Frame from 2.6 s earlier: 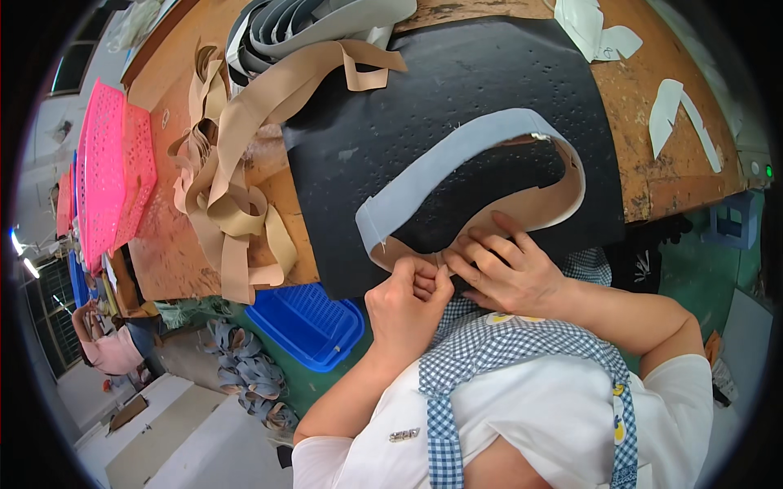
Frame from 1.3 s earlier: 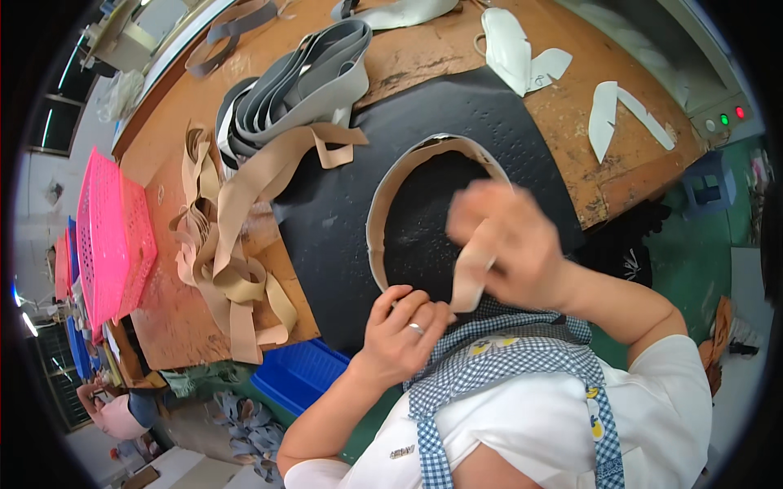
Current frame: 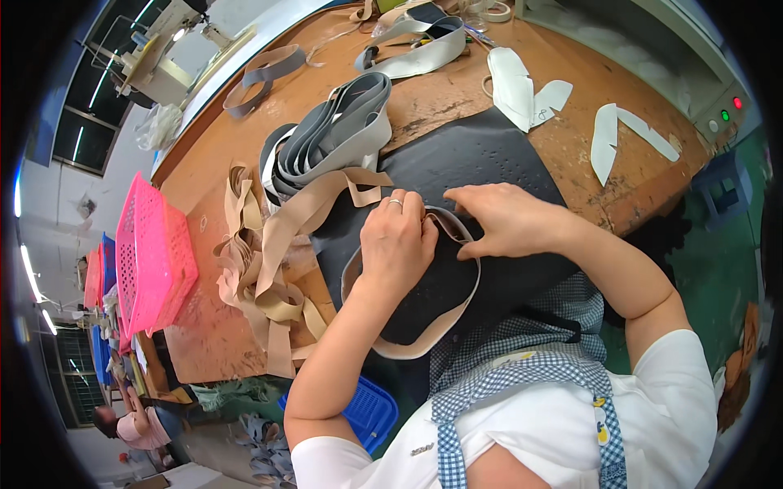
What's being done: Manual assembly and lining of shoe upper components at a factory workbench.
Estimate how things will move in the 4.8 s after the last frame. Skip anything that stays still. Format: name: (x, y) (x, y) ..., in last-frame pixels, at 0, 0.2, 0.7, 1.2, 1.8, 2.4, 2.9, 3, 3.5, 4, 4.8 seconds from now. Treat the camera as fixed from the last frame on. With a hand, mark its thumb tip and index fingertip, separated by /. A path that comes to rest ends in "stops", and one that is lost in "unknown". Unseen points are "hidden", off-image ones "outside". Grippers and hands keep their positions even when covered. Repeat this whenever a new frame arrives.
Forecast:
grey shoe upper loop with tan lining: (414, 284) (445, 288) (458, 290) (451, 292) (451, 307) (482, 245) (483, 261) (491, 259) (486, 268) (490, 256) (415, 215)
left hand: (425, 220)/(417, 214) (415, 218)/(405, 214) (414, 238)/(409, 223) (420, 253)/(412, 249) (428, 250)/(418, 245) (449, 248)/(434, 238) (443, 256)/(425, 250) (442, 253)/(429, 248) (440, 244)/(429, 243) (424, 245)/(432, 256) (441, 280)/(435, 270)
right hand: (467, 245)/(458, 207) (467, 226)/(462, 213) (456, 238)/(453, 221) (466, 237)/(469, 234) (450, 244)/(451, 245) (452, 226)/(451, 215) (467, 228)/(459, 217) (469, 244)/(464, 211) (457, 212)/(451, 214) (442, 234)/(441, 227) (476, 245)/(453, 226)

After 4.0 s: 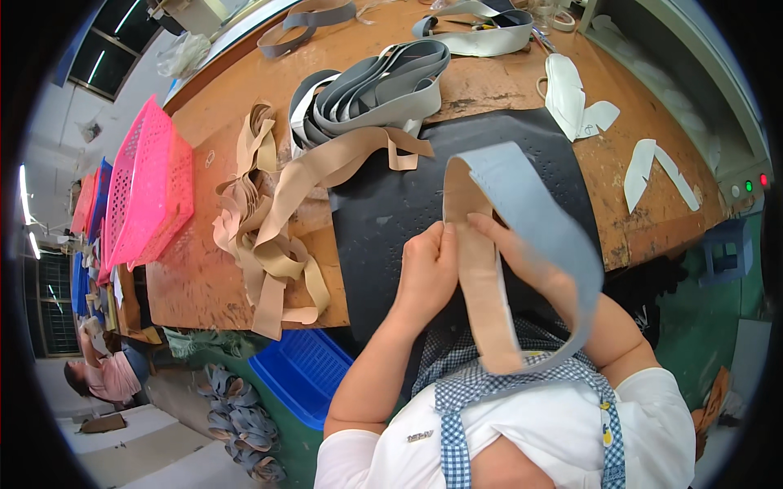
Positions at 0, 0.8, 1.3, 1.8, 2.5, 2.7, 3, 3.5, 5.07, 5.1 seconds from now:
grey shoe upper loop with tan lining: (516, 251) (452, 193) (449, 200) (456, 238) (488, 240) (485, 228) (479, 228) (397, 37) outside outside
grey shoe upper loop with white inside: (477, 29) (477, 29) (477, 29) (477, 29) (477, 29) (477, 29) (477, 29) (477, 29) (517, 148) (507, 165)
left hand: (454, 225)/(457, 237) (464, 264)/(462, 252) (478, 245)/(473, 241) (497, 286)/(508, 270) (470, 292)/(485, 271) (469, 277)/(479, 268) (454, 270)/(460, 264) (365, 14)/(365, 3) (487, 78)/(494, 85) (476, 99)/(483, 105)
right hand: (474, 218)/(472, 210) (514, 237)/(492, 212) (487, 222)/(485, 206) (556, 175)/(549, 181) (541, 281)/(534, 256) (539, 273)/(538, 261) (535, 276)/(532, 263) (589, 199)/(583, 183) (609, 160)/(599, 135) (602, 161)/(590, 130)

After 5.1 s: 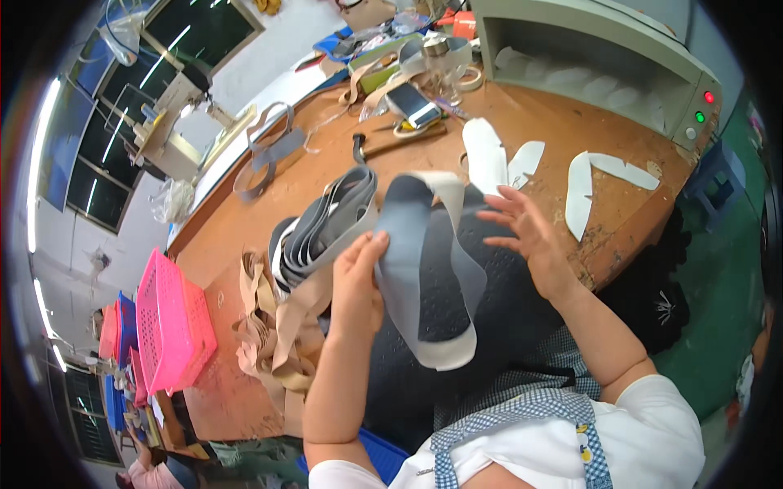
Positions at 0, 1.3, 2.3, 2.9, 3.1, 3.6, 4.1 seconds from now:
grey shoe upper loop with white inside: (428, 269) (404, 254) (404, 254) (404, 254) (404, 254) (420, 241) (431, 297)
tan lining strip: hidden (306, 310) (349, 339) (443, 340) (568, 287) (581, 310) (455, 302)
left hand: (382, 230)/(391, 230) (284, 341)/(276, 329) (340, 348)/(344, 334) (418, 374)/(413, 363) (423, 371)/(423, 364) (386, 278)/(395, 267) (428, 339)/(434, 325)
right hand: (508, 227)/(498, 197) (355, 297)/(347, 293) (339, 300)/(349, 320) (463, 327)/(455, 343) (622, 279)/(591, 260) (618, 324)/(589, 291) (463, 302)/(444, 295)

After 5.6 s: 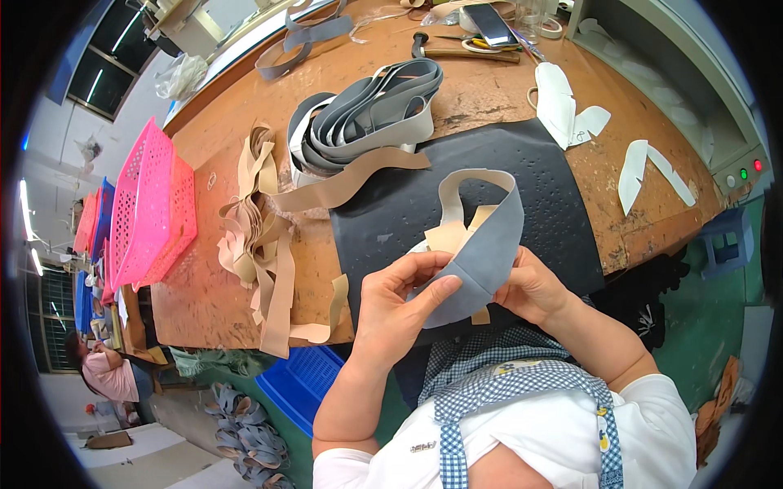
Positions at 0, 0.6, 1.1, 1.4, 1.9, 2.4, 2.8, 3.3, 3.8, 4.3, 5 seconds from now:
grey shoe upper loop with white inside: (475, 254) (473, 244) (471, 247) (474, 247) (471, 252) (471, 260) (459, 271) (447, 278) (444, 278) (431, 285) (439, 261)
tan lining strip: (455, 237) (460, 237) (454, 248) (457, 248) (457, 249) (459, 251) (450, 267) (440, 272) (440, 273) (426, 301) (428, 248)
left hand: (456, 283)/(452, 258) (446, 284)/(440, 269) (454, 290)/(447, 281) (456, 286)/(450, 281) (465, 295)/(460, 285) (472, 288)/(469, 283) (475, 290)/(475, 279) (469, 273)/(471, 262) (468, 267)/(472, 259) (436, 231)/(450, 245) (474, 263)/(446, 228)
right hand: (484, 271)/(469, 257) (491, 257)/(491, 220) (483, 254)/(493, 238) (480, 255)/(491, 241) (488, 240)/(482, 227) (486, 246)/(477, 223) (487, 237)/(474, 222) (479, 234)/(466, 226) (475, 234)/(465, 228) (474, 254)/(456, 246) (465, 226)/(452, 217)

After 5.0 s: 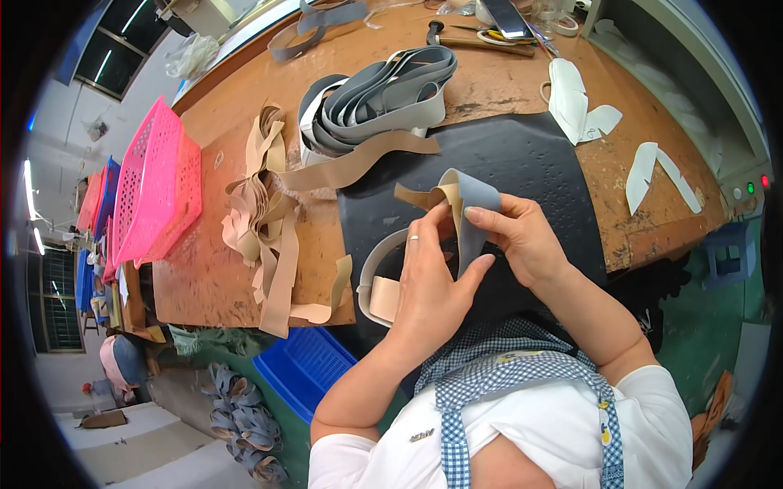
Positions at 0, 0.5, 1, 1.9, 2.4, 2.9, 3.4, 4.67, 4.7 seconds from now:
grey shoe upper loop with white inside: (445, 244) (444, 246) (443, 240) (459, 220) (458, 202) (446, 208) (457, 219) (309, 154) (310, 149)
tan lining strip: (434, 232) (437, 220) (439, 234) (477, 289) (452, 200) (442, 201) (445, 279) (623, 241) (626, 238)
left hand: (480, 250)/(453, 214) (466, 242)/(451, 206) (436, 212)/(432, 208) (452, 246)/(445, 234) (466, 244)/(447, 214) (449, 255)/(434, 238) (425, 229)/(425, 207) (255, 147)/(257, 127) (267, 138)/(260, 115)
right hand: (472, 212)/(459, 203) (493, 191)/(464, 206) (521, 164)/(465, 195) (522, 174)/(507, 168) (495, 226)/(483, 223) (492, 239)/(476, 230) (463, 230)/(454, 220) (669, 234)/(662, 245) (659, 203)/(652, 224)

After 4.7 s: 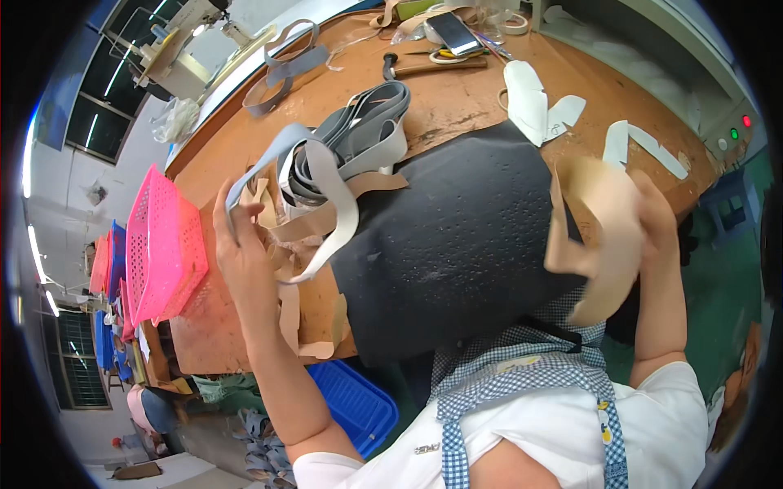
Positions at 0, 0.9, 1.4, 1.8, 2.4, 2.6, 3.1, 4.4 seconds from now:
grey shoe upper loop with white inside: (294, 202) (418, 237) (418, 237) (418, 237) (418, 237) (421, 234) (443, 258) (435, 258)
tan lining strip: (597, 232) (505, 232) (518, 239) (517, 241) (585, 232) (607, 261) (444, 257) (438, 284)
left hand: (249, 204)/(240, 182) (500, 283)/(491, 280) (486, 258)/(488, 265) (515, 191)/(500, 187) (456, 289)/(451, 244) (427, 285)/(421, 268) (425, 306)/(417, 280) (413, 297)/(406, 272)
right hand: (625, 188)/(624, 211) (506, 283)/(502, 250) (522, 273)/(514, 256) (522, 281)/(515, 261) (601, 251)/(584, 217) (638, 287)/(610, 239) (452, 244)/(433, 235) (443, 275)/(430, 264)

